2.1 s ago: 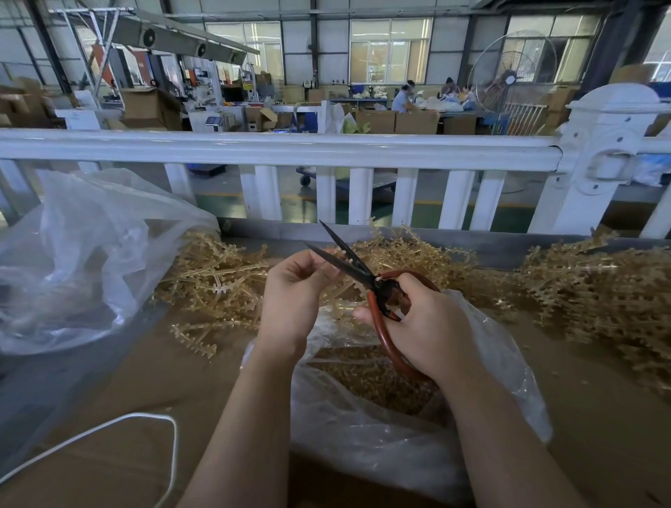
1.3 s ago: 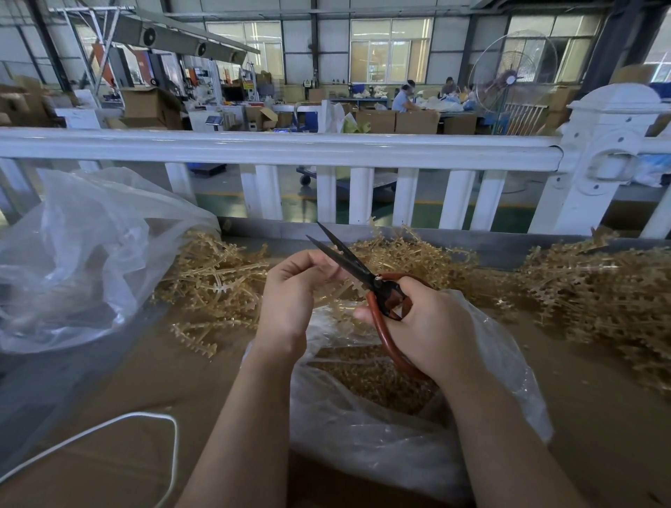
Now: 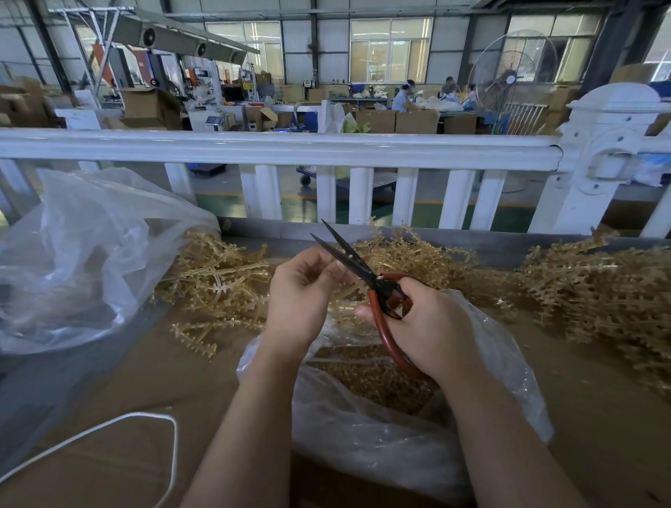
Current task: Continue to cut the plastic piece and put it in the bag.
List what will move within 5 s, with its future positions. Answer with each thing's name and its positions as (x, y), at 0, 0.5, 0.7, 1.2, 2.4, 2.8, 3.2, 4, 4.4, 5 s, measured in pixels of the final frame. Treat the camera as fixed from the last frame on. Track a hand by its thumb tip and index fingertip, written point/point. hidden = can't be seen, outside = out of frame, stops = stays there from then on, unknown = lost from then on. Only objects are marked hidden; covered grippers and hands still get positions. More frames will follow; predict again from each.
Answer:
red-handled scissors: (375, 283) (376, 286) (376, 285) (375, 285) (387, 275) (396, 269) (441, 252) (446, 249) (385, 275) (374, 284)
golden branched plastic piece: (348, 281) (345, 283) (346, 285) (344, 285) (355, 289) (369, 294) (372, 287) (355, 257) (321, 242) (318, 240)
left hand: (339, 265)/(348, 272) (335, 265)/(345, 272) (337, 268)/(353, 271) (335, 267)/(348, 271) (344, 270)/(352, 278) (378, 277)/(380, 263) (359, 264)/(362, 279) (358, 271)/(360, 274) (338, 261)/(336, 259) (334, 264)/(332, 266)
right hand: (357, 310)/(384, 308) (357, 309)/(379, 301) (355, 308)/(380, 296) (350, 311)/(376, 292) (360, 298)/(378, 303) (370, 287)/(373, 297) (403, 270)/(398, 282) (425, 254)/(405, 271) (358, 296)/(377, 295) (352, 311)/(377, 298)

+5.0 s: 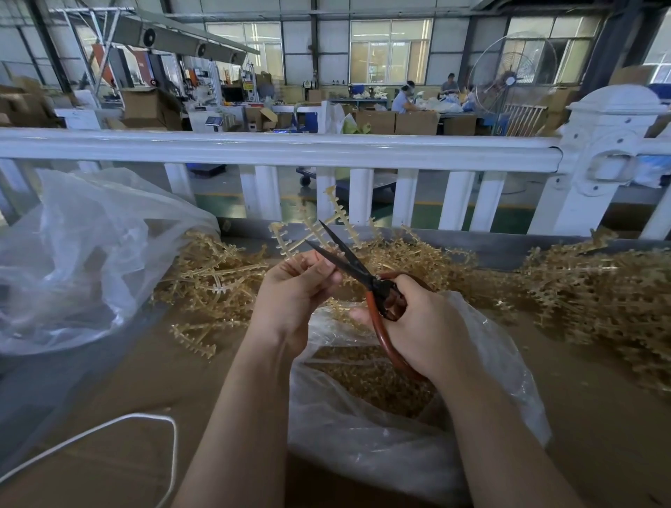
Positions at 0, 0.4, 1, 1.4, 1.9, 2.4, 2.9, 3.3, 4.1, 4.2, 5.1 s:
red-handled scissors: (374, 285) (374, 285) (375, 282) (376, 282) (376, 284) (394, 269) (398, 266) (388, 271) (376, 282) stops
golden branched plastic piece: (318, 241) (315, 239) (321, 240) (327, 241) (324, 241) (354, 266) (360, 263) (345, 266) (329, 251) stops
left hand: (334, 265)/(332, 267) (337, 261)/(338, 261) (342, 264)/(341, 259) (346, 266)/(344, 259) (344, 266)/(342, 261) (376, 279)/(369, 275) (368, 273)/(365, 277) (355, 268)/(356, 273) (340, 258)/(345, 259) (341, 258)/(345, 257) (334, 264)/(337, 261)
right hand: (352, 312)/(377, 299) (350, 312)/(381, 312) (355, 310)/(384, 305) (355, 308)/(386, 309) (353, 309)/(384, 311) (371, 283)/(378, 297) (375, 288)/(379, 292) (360, 287)/(378, 295) (354, 308)/(384, 306) stops

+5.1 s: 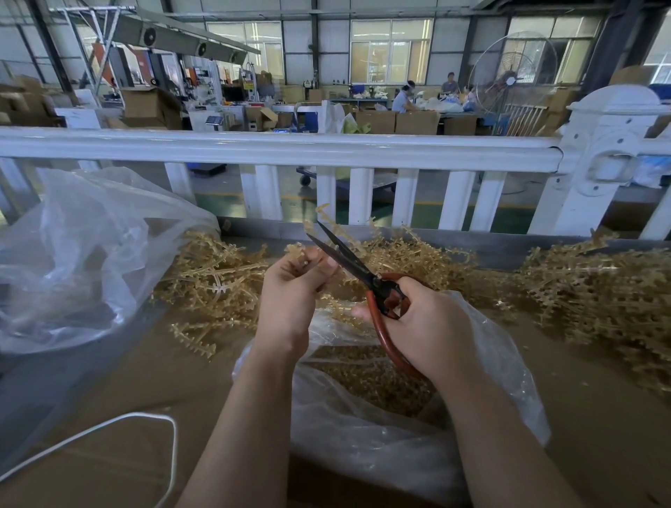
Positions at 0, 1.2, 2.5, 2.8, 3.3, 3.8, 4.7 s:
golden branched plastic piece: (327, 252) (328, 252) (350, 269) (345, 270) stops
left hand: (335, 263)/(338, 261) (333, 263)/(335, 260) (343, 266)/(345, 266) (339, 270)/(339, 268) (339, 269)/(339, 266) (340, 270)/(338, 268) (338, 277)/(340, 275)
right hand: (355, 310)/(381, 306) (354, 306)/(383, 316) (358, 304)/(379, 295) (355, 308)/(383, 299) (355, 310)/(389, 310) (355, 309)/(394, 316) (358, 308)/(383, 299)

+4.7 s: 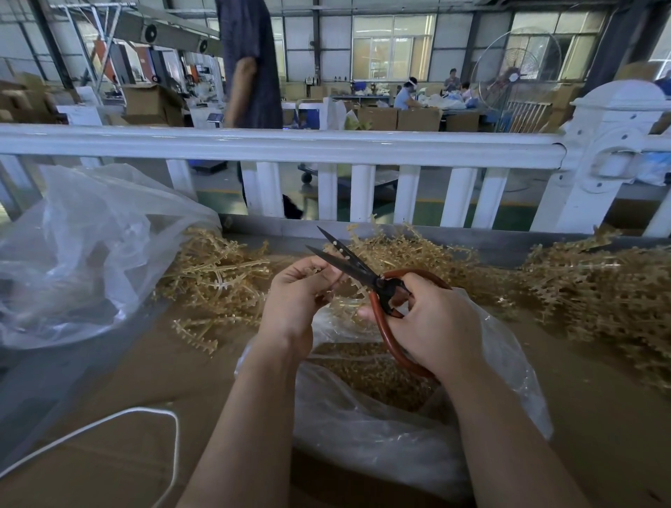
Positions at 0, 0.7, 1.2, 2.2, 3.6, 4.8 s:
red-handled scissors: (379, 285) (377, 284) (391, 273) (386, 278) stops
right hand: (359, 305)/(384, 296) (361, 306)/(383, 302) (368, 288)/(380, 298) (359, 300)/(383, 291) (358, 305)/(387, 303) (359, 298)/(381, 302)

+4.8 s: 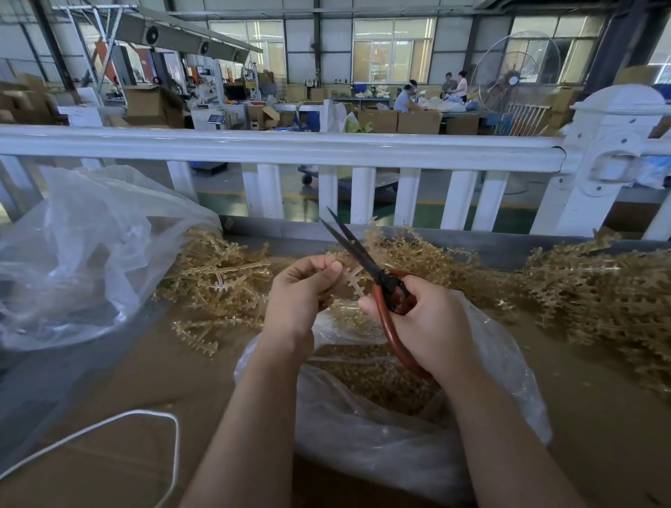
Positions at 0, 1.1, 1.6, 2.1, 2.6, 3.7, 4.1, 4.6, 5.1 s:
red-handled scissors: (382, 280) (442, 249) (437, 253) (403, 268) (378, 283) (379, 282) (379, 280) (379, 282) (382, 277)
golden branched plastic piece: (351, 268) (384, 261) (379, 268) (351, 257) (337, 245) (339, 245) (342, 244) (340, 247) (342, 253)
left hand: (342, 268)/(342, 269) (383, 288)/(378, 285) (370, 286)/(379, 281) (343, 260)/(345, 248) (338, 264)/(342, 243) (340, 261)/(341, 245) (343, 264)/(347, 253) stops
right hand: (359, 301)/(380, 304) (413, 263)/(414, 281) (406, 262)/(409, 280) (375, 282)/(388, 293) (357, 308)/(377, 293) (358, 307)/(386, 310) (358, 305)/(389, 300) (358, 305)/(393, 309) (360, 298)/(385, 310)

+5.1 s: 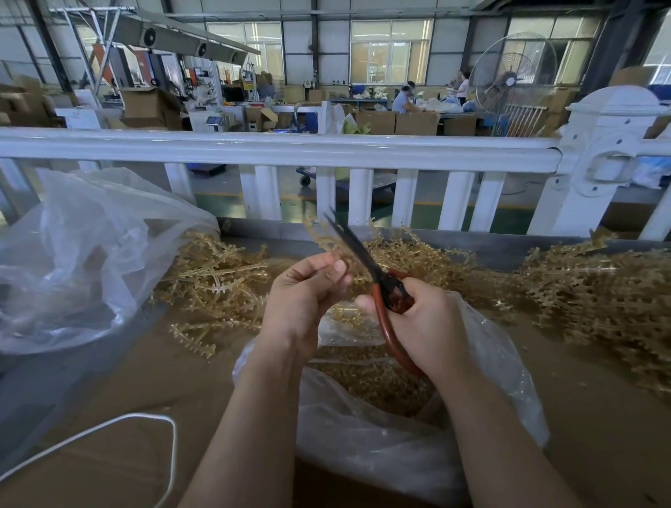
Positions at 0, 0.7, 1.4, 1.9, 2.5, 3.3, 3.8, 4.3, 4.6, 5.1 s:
red-handled scissors: (381, 279) (398, 265) (378, 283) (377, 283) (378, 285) (380, 285) (375, 293) (396, 268) (395, 271) (384, 279)
golden branched plastic piece: (340, 255) (364, 275) (343, 255) (344, 251) (343, 260) (348, 256) (345, 240) (372, 261) (363, 277) (356, 288)
left hand: (346, 267)/(345, 257) (371, 278)/(370, 281) (335, 262)/(346, 266) (336, 260)/(345, 263) (338, 267)/(343, 278) (340, 266)/(347, 268) (329, 271)/(340, 270) (373, 278)/(375, 279) (354, 268)/(356, 275) (353, 276)/(353, 285)
right hand: (358, 300)/(383, 312) (374, 287)/(378, 292) (356, 308)/(383, 299) (358, 307)/(389, 305) (357, 308)/(387, 302) (360, 308)/(391, 311) (359, 312)/(382, 314) (372, 283)/(382, 296) (374, 288)/(384, 297) (367, 293)/(380, 305)

